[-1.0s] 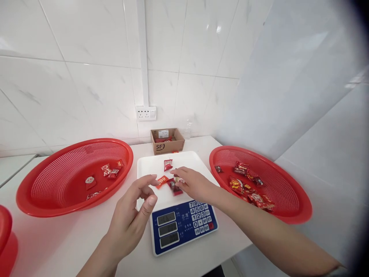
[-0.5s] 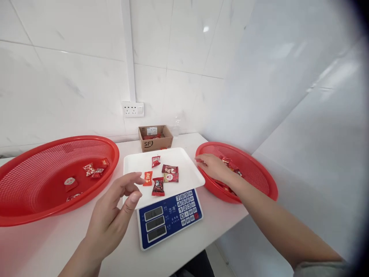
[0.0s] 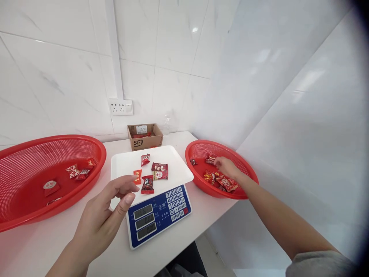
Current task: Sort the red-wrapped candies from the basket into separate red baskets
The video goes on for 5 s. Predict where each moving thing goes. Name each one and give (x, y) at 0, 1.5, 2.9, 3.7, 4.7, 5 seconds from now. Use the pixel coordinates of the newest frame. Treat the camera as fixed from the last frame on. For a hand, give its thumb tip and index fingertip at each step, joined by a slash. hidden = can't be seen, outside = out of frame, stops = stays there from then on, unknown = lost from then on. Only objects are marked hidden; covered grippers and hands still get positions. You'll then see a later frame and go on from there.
left hand: (129, 193)/(131, 179) (135, 192)/(137, 185) (124, 180)/(125, 180) (126, 185)/(129, 184) (149, 182)/(151, 185) (150, 183)/(152, 185)

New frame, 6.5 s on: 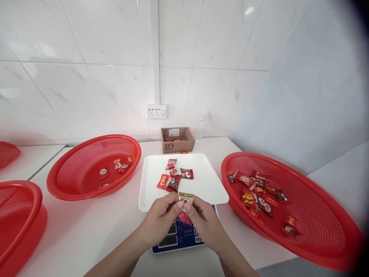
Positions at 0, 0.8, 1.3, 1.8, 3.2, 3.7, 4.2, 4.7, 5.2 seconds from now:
black and red candy: (173, 184) (173, 184) (173, 184) (173, 184) (173, 184) (173, 184) (173, 184) (173, 184) (184, 187)
pink and gold candy: (185, 208) (190, 192) (188, 191) (188, 191) (188, 191) (188, 191) (187, 190) (191, 190) (196, 189)
red candy with white lettering: (171, 164) (171, 164) (171, 164) (171, 164) (190, 182) (177, 167) stops
red plastic basket: (12, 222) (12, 222) (12, 222) (12, 222) (12, 222) (34, 211) (53, 202) (75, 196) (75, 196)
left hand: (183, 201)/(183, 213) (164, 190)/(167, 190) (172, 197)/(177, 190) (176, 185)/(180, 176) (153, 202)/(151, 209) unknown
right hand: (184, 203)/(176, 206) (188, 187)/(192, 198) (188, 175)/(185, 172) (190, 181)/(187, 173) (197, 181)/(195, 185) (192, 185)/(187, 178) (192, 192)/(186, 185) (177, 199)/(171, 190) (182, 193)/(178, 187)

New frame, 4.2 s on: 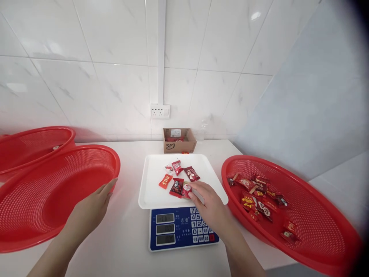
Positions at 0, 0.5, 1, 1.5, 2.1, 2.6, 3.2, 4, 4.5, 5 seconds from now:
small orange candy: (165, 181) (165, 181) (166, 178) (168, 209) (130, 183) (113, 171) stops
black and red candy: (177, 187) (177, 187) (184, 186) (183, 186) (185, 186) (183, 182) (171, 195) (112, 190) (85, 188) (85, 188)
pink and gold candy: (187, 190) (191, 190) (196, 190) (200, 190) (200, 190) (200, 190) (200, 190) (199, 194) (193, 190) (149, 178)
red plastic basket: (58, 194) (89, 178) stops
left hand: (110, 192)/(117, 180) (153, 189)/(158, 179) (164, 180)/(168, 179) (175, 209)/(173, 219) (118, 180)/(116, 171) (133, 183)/(135, 173) (182, 199)/(175, 203) unknown
right hand: (191, 192)/(186, 185) (176, 198)/(171, 190) (182, 193)/(178, 187) (172, 208)/(184, 220) (184, 190)/(184, 182) (186, 187)/(181, 182) (182, 197)/(176, 198) (192, 192)/(190, 191) (195, 195)/(190, 191) (186, 187)/(183, 185)

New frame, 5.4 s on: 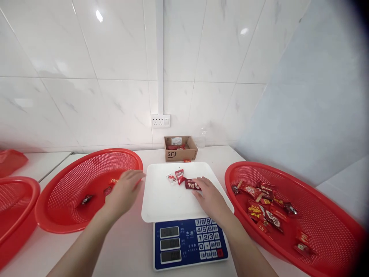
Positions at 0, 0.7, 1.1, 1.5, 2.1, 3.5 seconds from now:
maroon candy: (193, 185) (194, 187) (192, 189) (196, 195) (193, 195) (196, 193)
red candy with white lettering: (180, 176) (180, 176) (180, 175) (185, 180) (187, 205) hidden
small white and red candy: (172, 178) (133, 168) (131, 182) stops
left hand: (140, 181)/(145, 176) (132, 172)/(136, 169) (181, 185)/(184, 178) (185, 186)/(181, 185) (185, 199)/(179, 213) (133, 184)/(129, 174)
right hand: (195, 190)/(191, 181) (198, 196)/(193, 192) (196, 198)/(192, 196) (198, 194)/(196, 188) (195, 196)/(201, 215) (196, 196)/(195, 190)

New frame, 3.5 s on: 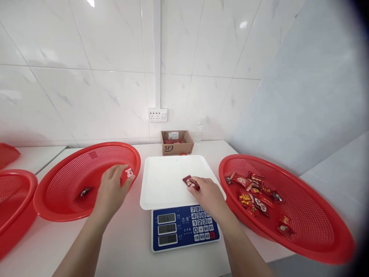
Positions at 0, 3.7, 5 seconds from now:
maroon candy: (191, 183) (115, 176) (115, 176)
large red snack packet: hidden (249, 176) (171, 173)
left hand: (131, 175)/(127, 166) (132, 207)/(133, 200) (169, 191)/(173, 186)
right hand: (191, 185)/(190, 180) (251, 182)/(242, 169) (187, 190)/(180, 181)

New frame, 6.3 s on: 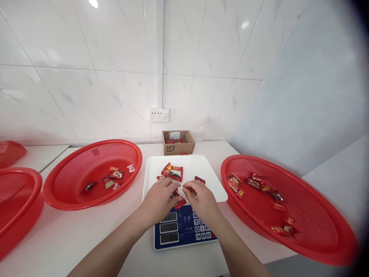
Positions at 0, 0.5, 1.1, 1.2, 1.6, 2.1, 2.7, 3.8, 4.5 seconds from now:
large red snack packet: (172, 172) (172, 172) (169, 210) (155, 251) (156, 266) (173, 251) (196, 188) (182, 187) (188, 180)
left hand: (179, 195)/(181, 190) (171, 188)/(172, 191) (167, 175)/(173, 177) (166, 173)/(172, 174) (142, 252)/(145, 246) (168, 250)/(166, 253) (180, 176)/(175, 181) (187, 182)/(191, 183) (185, 180)/(183, 184)
right hand: (186, 187)/(183, 189) (178, 177)/(173, 174) (186, 186)/(182, 181) (183, 191)/(176, 188) outside/(182, 264) (183, 247)/(181, 252) (211, 185)/(217, 203) (193, 190)/(196, 202) (195, 171)/(198, 179)

